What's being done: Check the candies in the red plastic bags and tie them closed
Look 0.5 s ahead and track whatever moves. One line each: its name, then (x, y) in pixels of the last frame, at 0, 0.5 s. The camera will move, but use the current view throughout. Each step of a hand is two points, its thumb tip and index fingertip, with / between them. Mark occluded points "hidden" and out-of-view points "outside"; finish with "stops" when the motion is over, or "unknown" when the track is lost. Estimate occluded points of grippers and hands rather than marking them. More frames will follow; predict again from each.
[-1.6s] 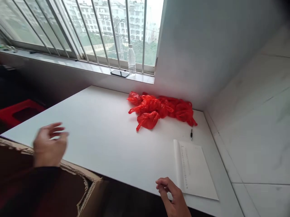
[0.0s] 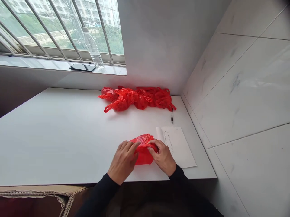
left hand: (135, 151)/(140, 145) (127, 150)/(130, 146)
right hand: (151, 147)/(149, 145) (160, 144)/(159, 143)

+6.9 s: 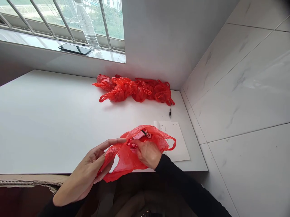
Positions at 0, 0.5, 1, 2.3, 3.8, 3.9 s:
red plastic bag of candies: (135, 149) (136, 150) (136, 150) (152, 174) (154, 181) (150, 179)
left hand: (117, 147)/(124, 143) (117, 146)/(124, 142) (114, 145)/(123, 142) (133, 139)/(141, 143) (150, 163)/(148, 177) (146, 158)/(146, 170)

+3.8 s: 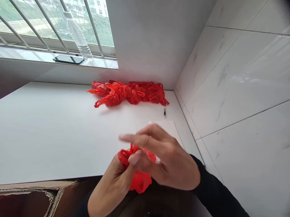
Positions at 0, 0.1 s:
left hand: (139, 159)/(138, 172) (135, 155)/(137, 166)
right hand: (129, 161)/(119, 141) (135, 150)/(130, 141)

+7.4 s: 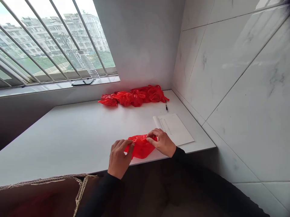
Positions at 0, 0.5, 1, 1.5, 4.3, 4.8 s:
left hand: (132, 144)/(133, 143) (132, 146)/(135, 144) (117, 139)/(118, 134) (125, 140)/(122, 140) (119, 149)/(117, 135) (122, 150)/(120, 135)
right hand: (148, 138)/(147, 138) (148, 141)/(149, 144) (159, 130)/(157, 129) (146, 145)/(145, 148) unknown

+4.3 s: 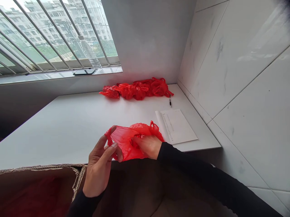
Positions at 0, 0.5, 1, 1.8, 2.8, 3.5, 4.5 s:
red plastic bag of candies: (136, 141) (139, 140) (140, 140) (144, 140) (142, 134) (146, 134) (147, 135)
left hand: (116, 143)/(115, 128) (119, 144)/(118, 129) (121, 145)/(120, 129) (126, 147)/(125, 131) (115, 146)/(112, 131) (114, 148)/(115, 136) (116, 144)/(112, 140)

